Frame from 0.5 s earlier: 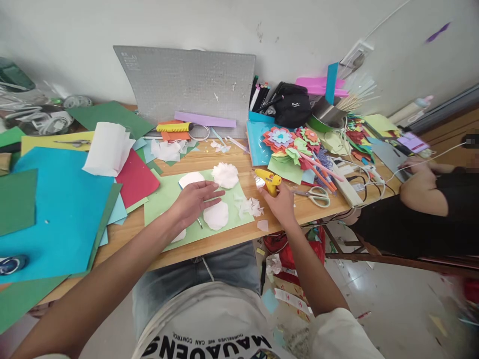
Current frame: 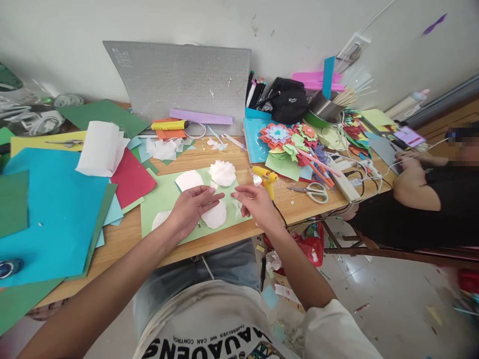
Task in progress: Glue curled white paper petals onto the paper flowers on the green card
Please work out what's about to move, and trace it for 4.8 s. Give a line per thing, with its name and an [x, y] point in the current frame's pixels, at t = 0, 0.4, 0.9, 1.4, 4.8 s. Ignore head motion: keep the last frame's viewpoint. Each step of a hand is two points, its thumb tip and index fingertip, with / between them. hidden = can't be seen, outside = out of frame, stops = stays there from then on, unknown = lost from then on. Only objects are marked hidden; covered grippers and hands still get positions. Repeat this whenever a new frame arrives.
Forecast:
left hand: [217, 189]/[214, 193] [215, 193]/[214, 195] [217, 178]/[215, 179] [219, 178]/[215, 180] [207, 175]/[206, 176]
right hand: [237, 192]/[236, 193] [219, 182]/[219, 185] [224, 190]/[221, 193] [230, 211]/[223, 211] [292, 257]/[293, 263]

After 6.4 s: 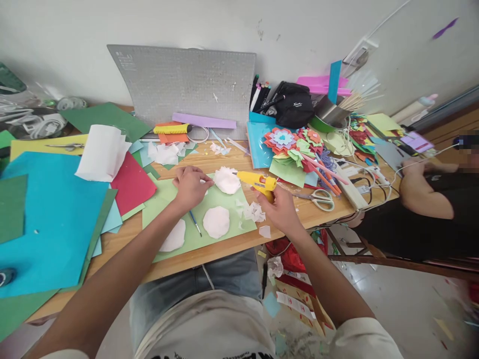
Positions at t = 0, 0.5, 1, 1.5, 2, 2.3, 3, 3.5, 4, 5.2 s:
yellow hot glue gun: [260, 183] [239, 188] [235, 186] [236, 186] [239, 189] [243, 188] [286, 188] stops
thin blue paintbrush: [195, 221] [195, 221] [195, 221] [195, 221] [195, 221] [195, 221] [195, 221] [195, 221] [195, 221] [206, 282]
right hand: [256, 193]/[255, 190] [240, 196]/[240, 194] [238, 195]/[238, 193] [239, 195]/[239, 193] [240, 197]/[241, 195] [243, 196]/[244, 195] [282, 195]/[283, 189] [278, 202]/[285, 190] [239, 243]/[237, 237] [219, 299]/[203, 306]

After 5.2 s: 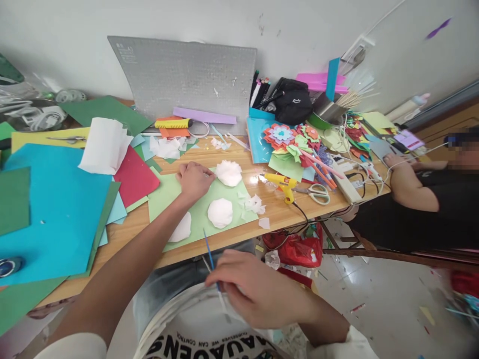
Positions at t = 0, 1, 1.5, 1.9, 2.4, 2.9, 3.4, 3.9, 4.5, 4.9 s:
thin blue paintbrush: [212, 264] [227, 188] [227, 187] [226, 186] [228, 185] [228, 184] [231, 181] [235, 189] [255, 198] [250, 210]
left hand: [215, 175]/[212, 176] [216, 175]/[214, 176] [217, 176]/[214, 177] [216, 176]/[214, 178] [216, 176]/[214, 178] [215, 177]/[214, 178] [214, 177]/[214, 177] [214, 177]/[213, 177] [213, 169]/[216, 169] [217, 206]/[215, 209]
right hand: [223, 281]/[208, 288] [230, 194]/[221, 188] [231, 193]/[222, 189] [231, 193]/[222, 189] [233, 193]/[224, 187] [235, 190]/[227, 187] [236, 184]/[228, 182] [237, 195]/[231, 189] [271, 202]/[263, 201] [267, 208]/[260, 209]

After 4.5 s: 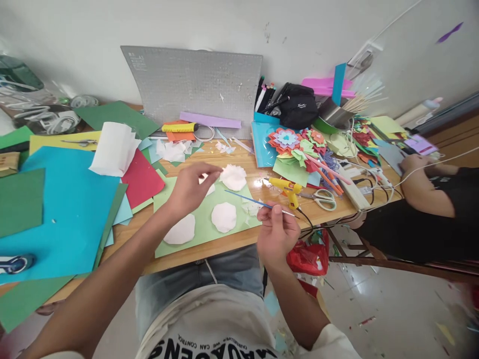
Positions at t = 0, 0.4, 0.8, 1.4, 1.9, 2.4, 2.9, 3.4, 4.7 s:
yellow hot glue gun: [289, 188] [289, 188] [289, 188] [289, 188] [289, 188] [289, 188] [289, 188] [289, 188] [275, 185]
thin blue paintbrush: [259, 202] [255, 214] [249, 229] [245, 236] [228, 230] [205, 211] [199, 219] stops
small curled white paper petal: hidden hidden hidden hidden hidden hidden hidden [225, 148] [201, 176]
left hand: [218, 173]/[220, 173] [221, 209]/[219, 212] [208, 230]/[208, 240] [208, 247]/[211, 254] [191, 260]/[186, 275] [178, 251]/[177, 258] [180, 225]/[183, 218] [221, 154]/[221, 151] [206, 177]/[202, 177]
right hand: [276, 207]/[267, 205] [272, 212]/[264, 214] [267, 226]/[258, 227] [265, 229]/[257, 234] [237, 250]/[223, 241] [194, 246]/[202, 221] [260, 226]/[261, 213] [286, 198]/[292, 195] [269, 193]/[266, 191]

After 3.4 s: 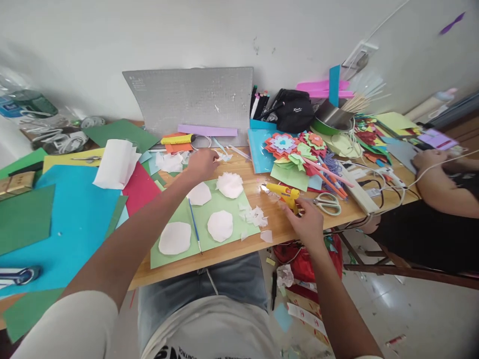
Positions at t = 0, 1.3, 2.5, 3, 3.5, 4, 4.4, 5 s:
yellow hot glue gun: [286, 194] [269, 192] [238, 196] [240, 195] [239, 196] [240, 196] [241, 196] [245, 195]
small curled white paper petal: [222, 157] [194, 186] [193, 191] stops
left hand: [217, 162]/[217, 160] [198, 187]/[196, 187] [200, 196]/[198, 188] stops
right hand: [284, 205]/[291, 201] [262, 201]/[261, 199] [237, 202]/[239, 198] [238, 201]/[241, 200] stops

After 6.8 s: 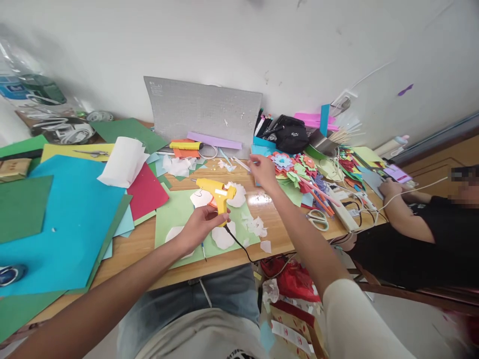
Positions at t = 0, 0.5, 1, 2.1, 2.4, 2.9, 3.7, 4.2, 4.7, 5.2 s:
yellow hot glue gun: [218, 193] [216, 192] [218, 193] [213, 192] [213, 192] [221, 195] [285, 195] [279, 201] stops
long translucent glue stick: [242, 165] [240, 165] [325, 182] [276, 203] [275, 203] [274, 211] [327, 220] [326, 219] [326, 220] [326, 223]
left hand: [230, 215]/[231, 213] [231, 216]/[230, 214] [230, 217]/[231, 216] [228, 215]/[228, 214] [228, 215]/[227, 214] [236, 221]/[235, 216] [228, 210]/[228, 209] [220, 200]/[221, 199] [215, 188]/[210, 181] [203, 188]/[199, 187]
right hand: [249, 162]/[248, 160] [244, 154]/[244, 154] [347, 184]/[344, 183] [282, 201]/[283, 200] [281, 199]/[281, 204] [226, 221]/[229, 208] [282, 205]/[284, 204] [282, 209]/[284, 208] [285, 212]/[288, 208] [220, 235]/[211, 234]

